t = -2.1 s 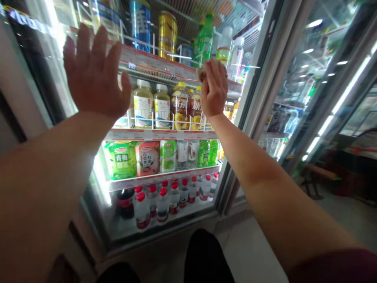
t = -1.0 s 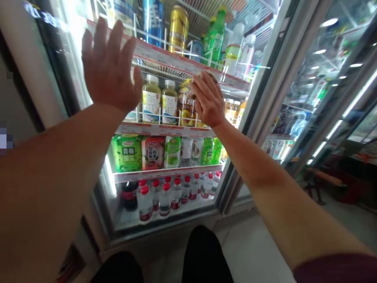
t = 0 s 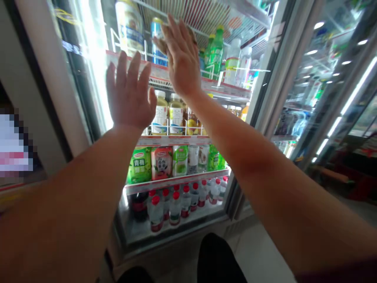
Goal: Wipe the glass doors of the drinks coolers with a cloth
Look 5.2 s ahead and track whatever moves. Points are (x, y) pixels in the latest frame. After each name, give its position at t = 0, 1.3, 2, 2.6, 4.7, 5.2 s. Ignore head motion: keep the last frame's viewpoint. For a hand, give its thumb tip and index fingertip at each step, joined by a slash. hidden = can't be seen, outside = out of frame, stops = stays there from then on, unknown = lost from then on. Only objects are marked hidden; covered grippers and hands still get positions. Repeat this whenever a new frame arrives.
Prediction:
crumpled beige cloth: (187, 38) (220, 83) (211, 98) (164, 124) (170, 101) (174, 121)
left hand: (156, 96)/(151, 65) (155, 101)/(147, 72) (156, 132)/(152, 110) (157, 134)/(163, 122) (160, 112)/(162, 103) (172, 131)/(176, 126)
right hand: (169, 53)/(160, 30) (215, 91)/(207, 75) (205, 108)/(198, 93) (181, 121)/(170, 98) (207, 141)/(199, 124) (206, 139)/(201, 123)

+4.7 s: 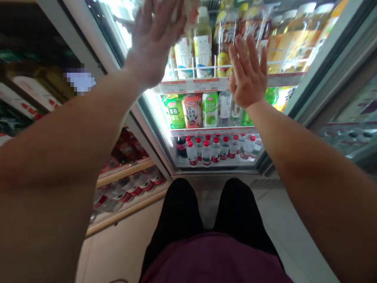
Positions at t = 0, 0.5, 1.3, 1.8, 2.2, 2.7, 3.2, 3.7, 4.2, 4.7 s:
crumpled beige cloth: (181, 13) (192, 52) (199, 51) (202, 64) (199, 70) (195, 23) outside outside outside outside
left hand: (170, 35)/(174, 22) (190, 67)/(197, 61) (196, 68)/(208, 60) (192, 74)/(208, 70) (191, 81)/(210, 76) (184, 48)/(208, 33) outside outside outside (155, 35)/(169, 3)

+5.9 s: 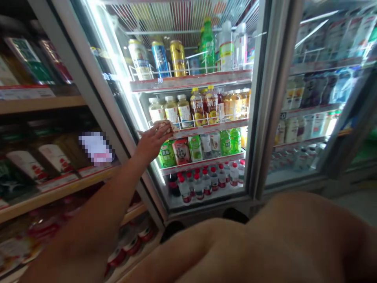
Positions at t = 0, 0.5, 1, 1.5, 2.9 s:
crumpled beige cloth: (162, 129) (161, 130) (168, 130) (172, 121) (177, 104)
left hand: (162, 137)/(175, 134) (164, 136)/(174, 135) (167, 136)/(178, 130) (172, 110)/(169, 104) (162, 129)/(158, 113)

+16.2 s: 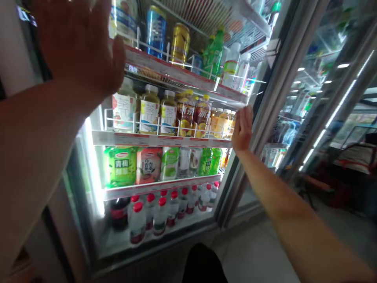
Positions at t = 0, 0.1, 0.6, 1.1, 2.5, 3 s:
crumpled beige cloth: (244, 115) (238, 139) (238, 136) (221, 132) (175, 187) (165, 101)
left hand: (118, 49)/outside (116, 50)/outside (120, 46)/outside (112, 48)/outside (113, 134)/(115, 108) (113, 134)/(117, 110)
right hand: (238, 121)/(240, 108) (232, 145)/(235, 133) (231, 142)/(236, 129) (211, 145)/(215, 130) (178, 196)/(165, 192) (159, 115)/(156, 92)

